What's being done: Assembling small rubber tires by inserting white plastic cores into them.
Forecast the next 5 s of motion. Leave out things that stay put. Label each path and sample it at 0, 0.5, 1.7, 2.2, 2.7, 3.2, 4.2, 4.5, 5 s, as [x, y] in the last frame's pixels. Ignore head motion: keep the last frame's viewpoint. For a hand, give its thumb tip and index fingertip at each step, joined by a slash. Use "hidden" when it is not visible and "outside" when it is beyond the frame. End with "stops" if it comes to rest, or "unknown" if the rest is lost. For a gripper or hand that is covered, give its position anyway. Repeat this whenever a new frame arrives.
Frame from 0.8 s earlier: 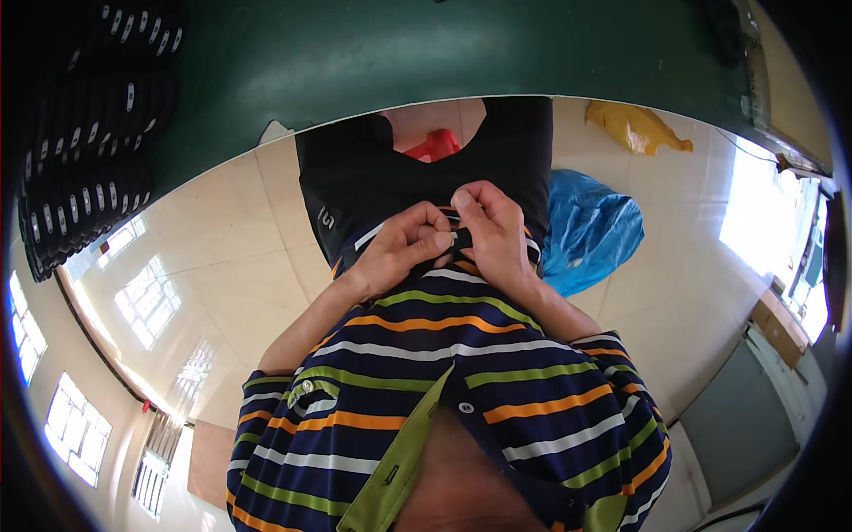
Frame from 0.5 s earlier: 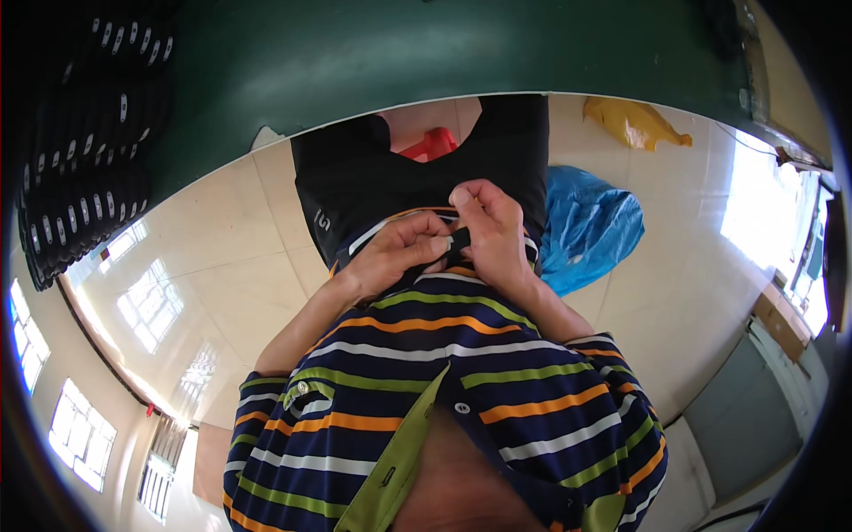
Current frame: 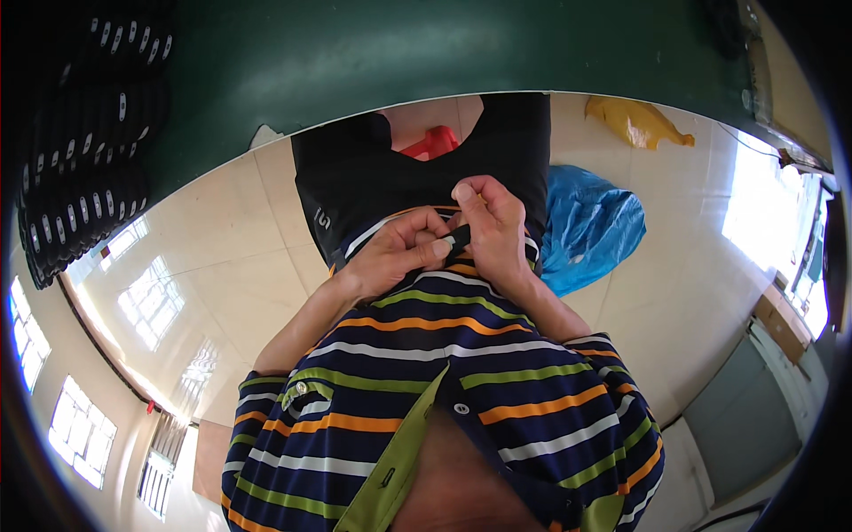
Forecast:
small black tire with white core: [457, 239] [457, 234] [454, 239] [438, 241] [446, 234] [409, 195] [414, 167] stops
left hand: [446, 243]/[444, 242] [444, 245]/[439, 232] [445, 246]/[439, 233] [446, 247]/[433, 236] [429, 239]/[426, 235] [402, 201]/[404, 196] [419, 201]/[411, 176] [408, 193]/[400, 168] [405, 186]/[404, 184]
right hand: [459, 188]/[453, 194] [461, 185]/[452, 193] [461, 191]/[457, 193] [444, 187]/[438, 185] [450, 183]/[439, 209] [451, 178]/[457, 176] [432, 180]/[442, 188] [439, 181]/[433, 179] [425, 180]/[424, 161]

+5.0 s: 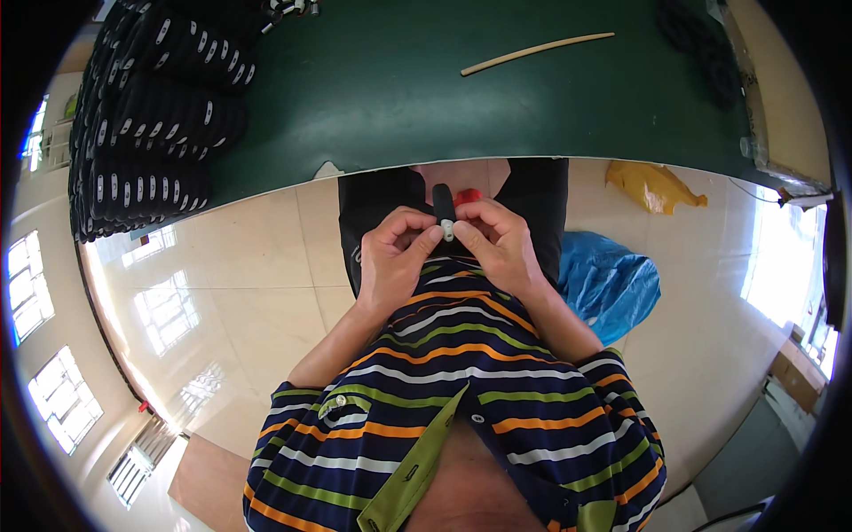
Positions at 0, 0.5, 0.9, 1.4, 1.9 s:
small black tire with white core: [445, 213] [447, 207] [449, 202] [437, 132] [457, 123]
left hand: [438, 232]/[437, 230] [435, 237]/[434, 234] [427, 208]/[436, 173] [424, 145]/[419, 121] [431, 81]/[446, 79]
right hand: [455, 228]/[455, 213] [447, 235]/[452, 213] [461, 211]/[455, 195] [430, 76]/[421, 90] [448, 72]/[432, 59]

